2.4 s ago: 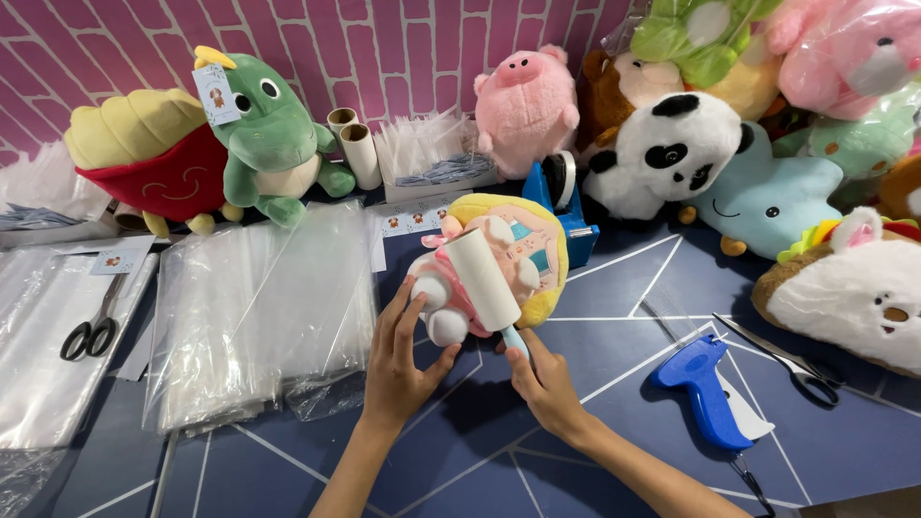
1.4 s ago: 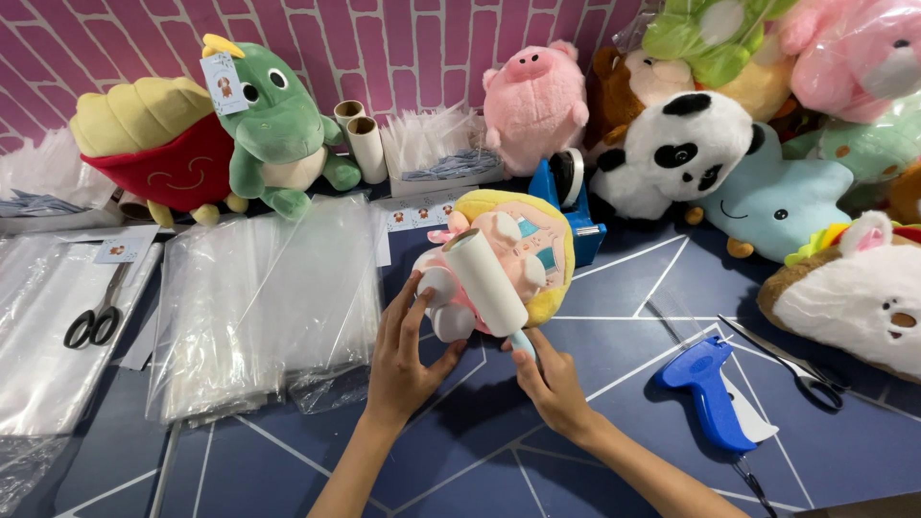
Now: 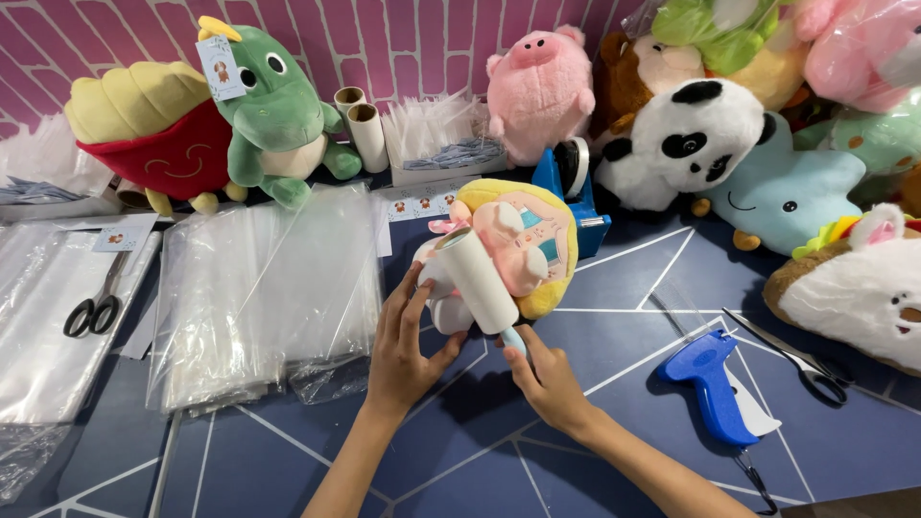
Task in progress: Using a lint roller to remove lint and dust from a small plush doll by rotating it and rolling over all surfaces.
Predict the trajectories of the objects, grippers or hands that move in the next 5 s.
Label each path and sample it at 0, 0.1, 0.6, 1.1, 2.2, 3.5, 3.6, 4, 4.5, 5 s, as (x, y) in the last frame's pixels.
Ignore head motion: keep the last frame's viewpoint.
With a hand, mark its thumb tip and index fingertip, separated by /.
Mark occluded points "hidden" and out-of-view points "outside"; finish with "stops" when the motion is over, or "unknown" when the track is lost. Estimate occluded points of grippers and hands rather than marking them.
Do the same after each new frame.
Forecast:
white lint roller with light blue handle: (481, 285) (483, 277) (489, 282) (460, 312) (486, 280) (483, 280) (470, 295) (476, 289) (465, 300) (484, 276)
left hand: (462, 329)/(429, 284) (463, 329)/(430, 284) (465, 329)/(419, 279) (457, 335)/(412, 285) (465, 332)/(415, 279) (463, 328)/(413, 275) (462, 329)/(411, 278) (464, 328)/(413, 275) (457, 331)/(408, 282) (438, 321)/(415, 277)
right hand: (508, 349)/(498, 342) (510, 341)/(502, 342) (518, 347)/(509, 340) (502, 370)/(501, 353) (514, 347)/(506, 338) (512, 345)/(504, 338) (508, 357)/(506, 344) (510, 350)/(504, 344) (506, 361)/(501, 342) (514, 339)/(504, 338)

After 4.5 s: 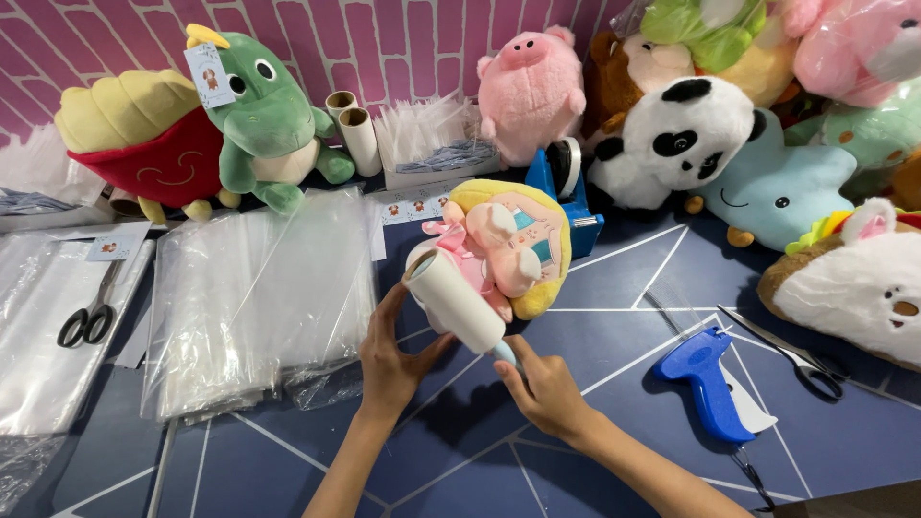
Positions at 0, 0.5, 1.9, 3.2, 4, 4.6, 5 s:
white lint roller with light blue handle: (459, 304) (478, 280) (479, 282) (469, 294) (524, 314) (498, 325) (499, 325)
left hand: (451, 335)/(401, 287) (431, 326)/(407, 282) (456, 327)/(436, 310) (459, 328)/(448, 311) (442, 322)/(438, 304) stops
right hand: (501, 364)/(496, 345) (509, 342)/(499, 340) (508, 350)/(502, 338) (502, 360)/(500, 345) (557, 375)/(559, 354) (545, 375)/(545, 346) (546, 377)/(546, 345)

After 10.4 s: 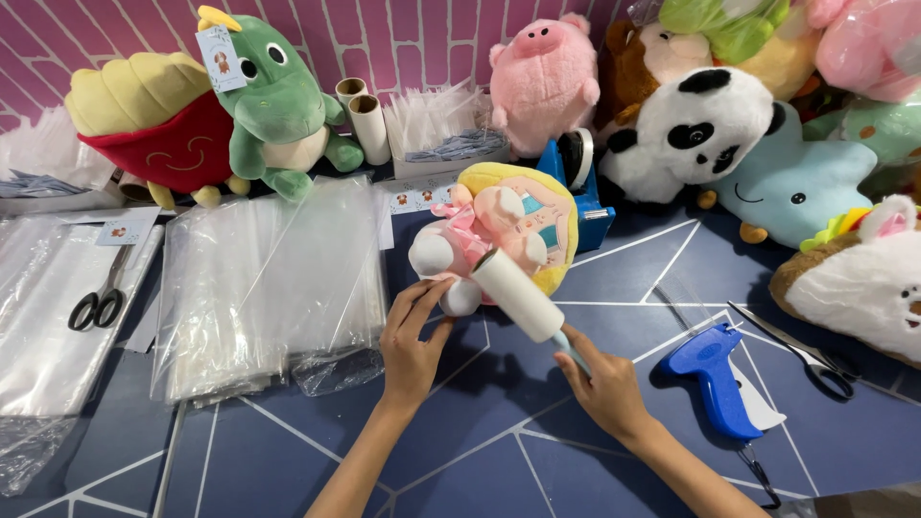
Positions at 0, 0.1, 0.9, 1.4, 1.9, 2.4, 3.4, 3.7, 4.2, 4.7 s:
white lint roller with light blue handle: (520, 298) (531, 296) (521, 302) (485, 285) (478, 297) (485, 290) (493, 283) (486, 289) stops
left hand: (450, 313)/(447, 283) (451, 312)/(447, 283) (433, 276)/(409, 238) (442, 281)/(427, 248) stops
right hand: (560, 359)/(559, 328) (568, 359)/(564, 331) (560, 361)/(560, 331) (522, 341)/(525, 316) stops

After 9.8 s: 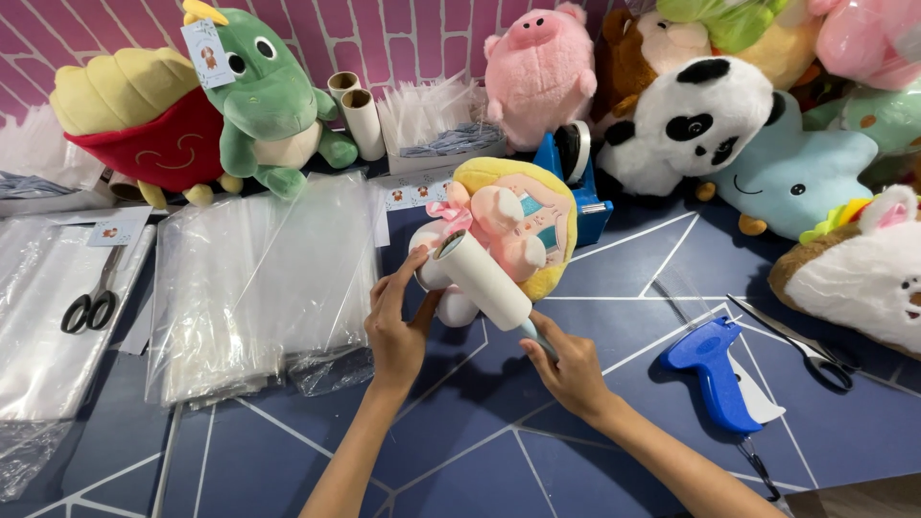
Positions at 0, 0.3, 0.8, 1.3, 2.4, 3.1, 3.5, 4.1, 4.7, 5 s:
white lint roller with light blue handle: (486, 283) (493, 274) (478, 291) (497, 281) (488, 283) (497, 272) (481, 301) (484, 299) (495, 282) (489, 280)
right hand: (524, 338)/(520, 314) (531, 332)/(526, 308) (518, 341)/(517, 320) (527, 336)/(526, 329) (523, 336)/(527, 334) (530, 331)/(528, 328) (520, 349)/(523, 340) (523, 348)/(525, 342) (525, 339)/(527, 335) (526, 337)/(527, 334)

